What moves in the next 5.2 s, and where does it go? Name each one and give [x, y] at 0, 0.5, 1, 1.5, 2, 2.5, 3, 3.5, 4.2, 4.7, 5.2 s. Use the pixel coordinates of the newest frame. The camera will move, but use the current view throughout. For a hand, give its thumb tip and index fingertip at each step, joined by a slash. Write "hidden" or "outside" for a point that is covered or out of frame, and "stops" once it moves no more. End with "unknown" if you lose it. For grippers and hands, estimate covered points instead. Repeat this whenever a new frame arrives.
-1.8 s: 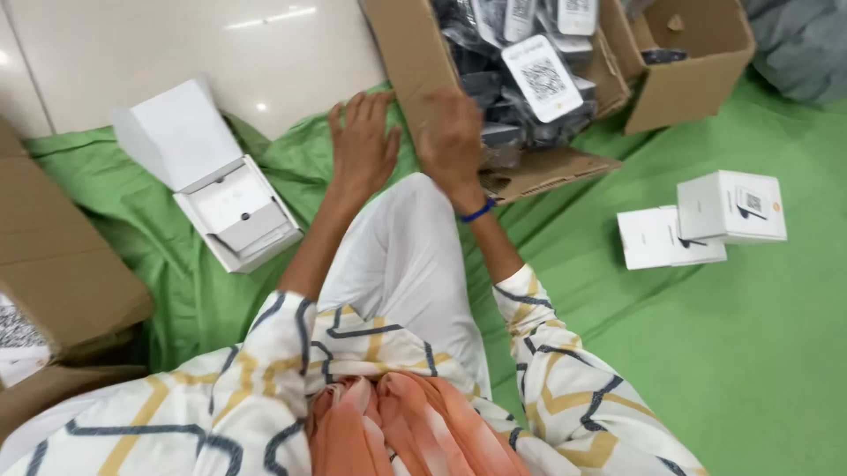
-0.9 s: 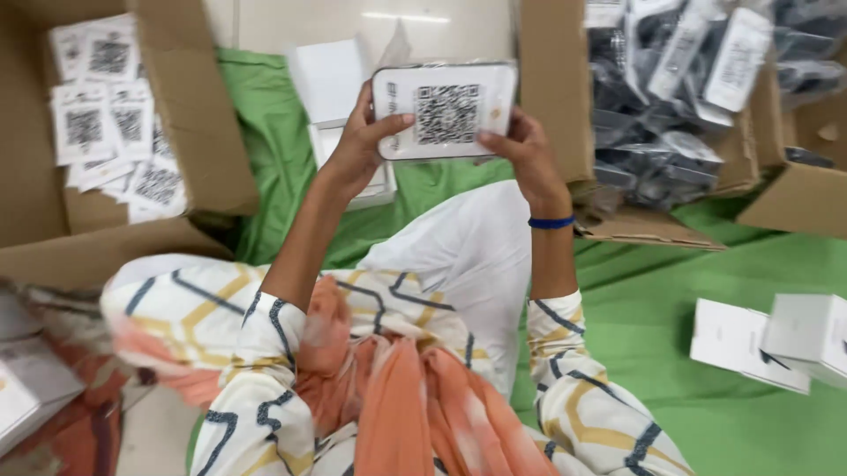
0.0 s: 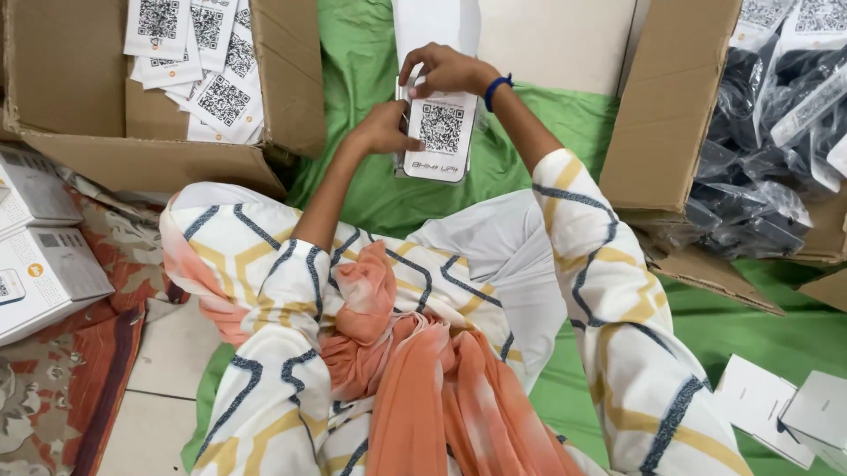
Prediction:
white product box: [434, 139] [434, 139] [434, 139] [434, 139] [434, 139] [428, 137] [426, 151] [429, 145] [438, 116] [438, 128] [435, 119]
plastic-wrapped QR code device: [441, 130] [420, 131] [366, 165] [366, 165] [366, 165] hidden hidden hidden hidden hidden hidden
QR code card: [222, 102] [222, 102] [222, 102] [221, 124] [399, 122] [425, 149] [425, 149] hidden hidden hidden hidden
left hand: [420, 149]/[410, 122] [410, 122]/[393, 110] [206, 97]/[190, 80] [214, 65]/[173, 56] [379, 103]/[364, 87] [398, 46]/[376, 58] [398, 171]/[407, 101] [391, 179]/[407, 126] [409, 118]/[418, 45] [409, 88]/[417, 75] [405, 61]/[410, 55]
right hand: [412, 98]/[404, 86] [456, 105]/[463, 106] [230, 99]/[229, 94] [228, 135]/[240, 120] [426, 131]/[435, 113] [477, 50]/[482, 64] [456, 166]/[464, 113] [458, 192]/[447, 142] [477, 100]/[474, 57] [486, 97]/[484, 86] [484, 70]/[484, 75]

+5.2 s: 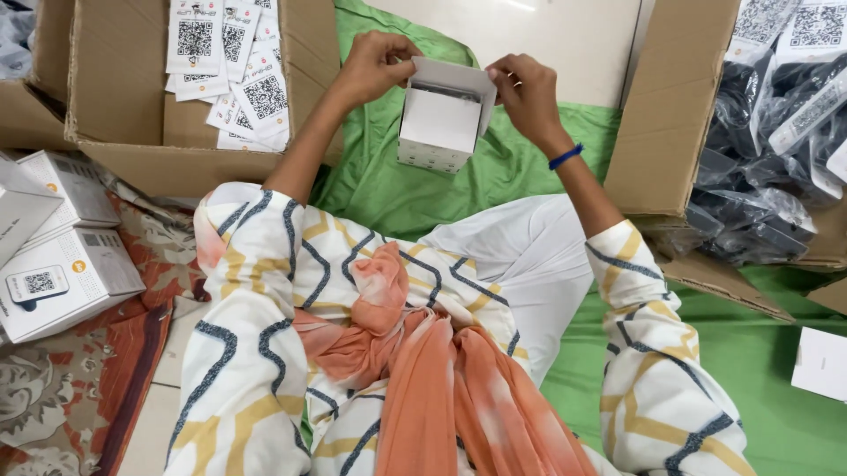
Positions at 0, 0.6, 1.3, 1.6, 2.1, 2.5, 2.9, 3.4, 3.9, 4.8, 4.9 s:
white product box: [442, 122] [443, 118] [485, 144] [732, 358] [806, 412] [810, 424] hidden hidden hidden [804, 441] [804, 441]
white product box: [23, 209] [23, 209] [23, 209] [23, 209] [23, 209] [23, 209] [23, 209] outside [41, 164] [484, 154] [478, 159]
left hand: [412, 64]/[417, 57] [418, 56]/[428, 48] [460, 193]/[448, 139] [679, 386]/[712, 332] [710, 399]/[761, 398] [709, 380]/[761, 368] [472, 243]/[464, 205] outside outside [468, 203]/[473, 142] [470, 205]/[480, 146]
right hand: [491, 69]/[490, 74] [497, 66]/[498, 75] [491, 182]/[507, 139] [671, 367]/[730, 387] [739, 405]/[769, 401] [769, 402]/[789, 408] [454, 230]/[454, 216] outside [32, 312]/[33, 229] [506, 219]/[536, 143] [508, 216]/[507, 148]

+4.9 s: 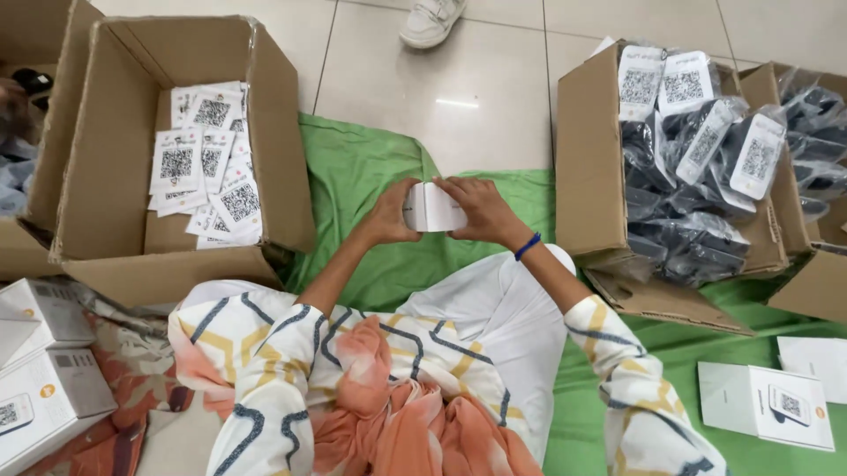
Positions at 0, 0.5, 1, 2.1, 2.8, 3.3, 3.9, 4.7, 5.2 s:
white product box: [435, 208] [433, 200] [424, 182] [428, 211] [414, 216] [413, 221] [417, 226] [410, 225] [410, 225]
plastic-wrapped QR code device: hidden hidden hidden hidden hidden hidden hidden [650, 190] [472, 212]
left hand: [420, 233]/[419, 183] [416, 229]/[410, 174] [405, 216]/[385, 162] [402, 226]/[396, 188] [435, 272]/[426, 243] [394, 227]/[401, 203] [432, 228]/[433, 193] [637, 214]/[645, 166] [467, 238]/[488, 211]
right hand: [452, 235]/[435, 177] [457, 223]/[431, 169] [467, 204]/[499, 149] [458, 198]/[455, 192] [428, 253]/[422, 245] [428, 159]/[431, 160] [445, 245]/[445, 207] [659, 194]/[677, 181] [502, 216]/[503, 216]

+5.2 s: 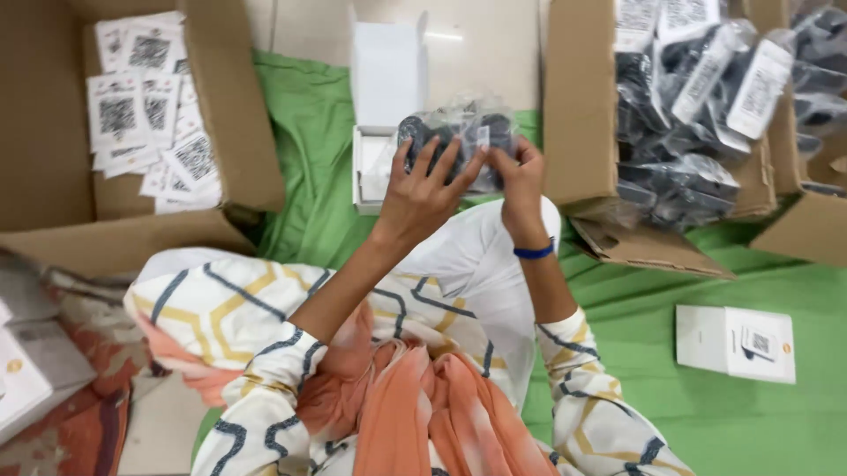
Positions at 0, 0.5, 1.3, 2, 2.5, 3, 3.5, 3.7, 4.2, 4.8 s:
plastic-wrapped QR code device: [457, 145] [329, 193] [314, 223] [379, 161] [393, 168] [381, 172] [373, 177] stops
QR code card: [193, 159] [193, 159] [193, 159] [193, 159] [193, 159] [193, 159] [200, 166] [203, 167] [175, 103] [403, 174]
left hand: [451, 173]/[477, 143] [304, 177]/[297, 159] [303, 211]/[286, 203] [361, 131]/[346, 108] [377, 141]/[369, 117] [249, 117]/[200, 86] [163, 171]/[152, 173] [204, 200]/[189, 198] [151, 147]/[147, 138] [355, 166]/[355, 157]
right hand: [490, 148]/[492, 149] [319, 159]/[324, 155] [301, 196]/[294, 175] [367, 107]/[379, 112] [380, 118]/[386, 100] [347, 122]/[344, 95] [186, 159]/[199, 133] [192, 167]/[205, 155] [207, 136]/[205, 127] [422, 188]/[428, 183]

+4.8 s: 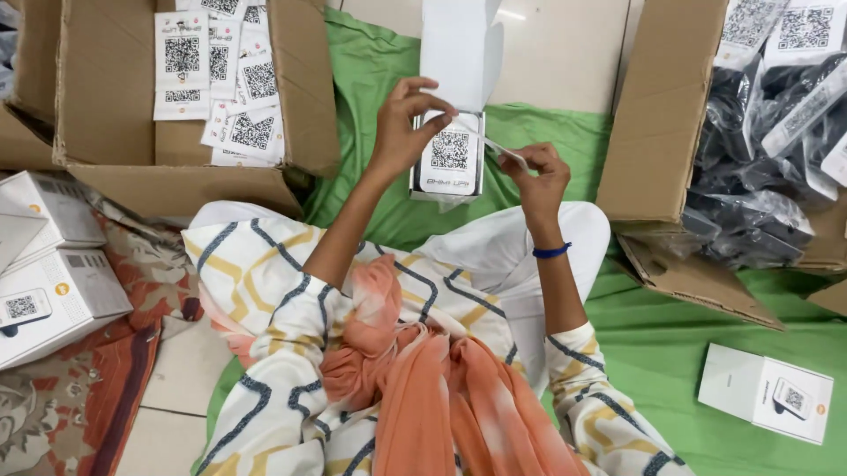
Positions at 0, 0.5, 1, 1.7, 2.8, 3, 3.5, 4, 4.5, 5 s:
white product box: [449, 155] [449, 155] [466, 149] [471, 160] [471, 156] [470, 159] [468, 157] [469, 144] [475, 148] [476, 151]
QR code card: [487, 140] [457, 154] [468, 147] [470, 160] [470, 160] [470, 160] [470, 160] hidden hidden hidden
left hand: [446, 121]/[450, 112] [469, 124]/[500, 110] [488, 118]/[475, 69] [452, 159]/[462, 101] [449, 167]/[467, 106] [451, 167]/[467, 108] [439, 171]/[458, 114] [434, 175]/[461, 132] [439, 153]/[455, 101] [449, 134]/[460, 105]
right hand: [503, 159]/[511, 154] [492, 169]/[483, 181] [547, 25]/[521, 31] [510, 177]/[517, 130] [516, 171]/[512, 116] [522, 174]/[513, 118] [510, 182]/[514, 127] [500, 184]/[488, 139] [547, 140]/[533, 81] [526, 159]/[523, 122]

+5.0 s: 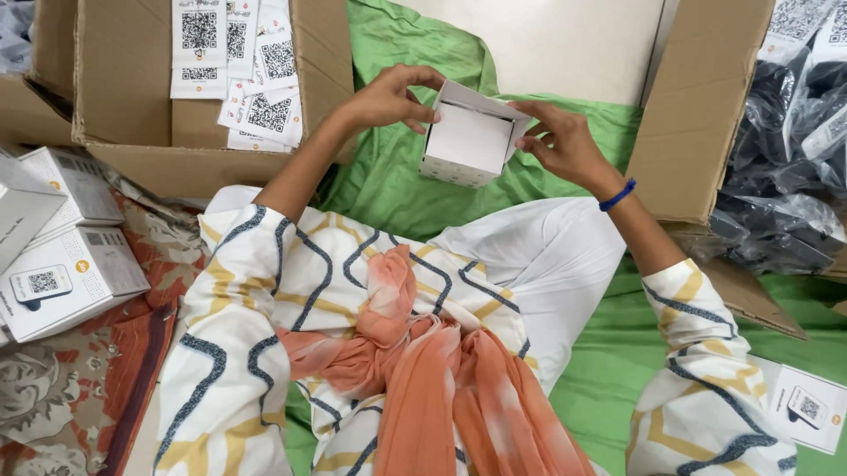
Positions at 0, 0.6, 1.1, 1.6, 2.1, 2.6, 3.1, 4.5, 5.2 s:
white product box: [468, 138] [469, 148] [472, 137] [471, 134] [463, 142] [568, 166] outside hidden hidden
white product box: [24, 212] [24, 212] [24, 212] [24, 212] [24, 212] [24, 212] [24, 212] [24, 212] outside
left hand: [436, 120]/[448, 89] [435, 126]/[447, 111] [440, 81]/[445, 78] [439, 84]/[444, 79] [414, 167]/[423, 157] [513, 189]/[506, 171] [761, 391]/[825, 386] [323, 169]/[309, 128] outside
right hand: [515, 144]/[510, 105] [512, 153]/[500, 128] [527, 98]/[514, 95] [526, 103]/[510, 95] [494, 188]/[490, 146] [564, 214]/[603, 167] [786, 421]/[844, 427] [336, 195]/[312, 149] outside

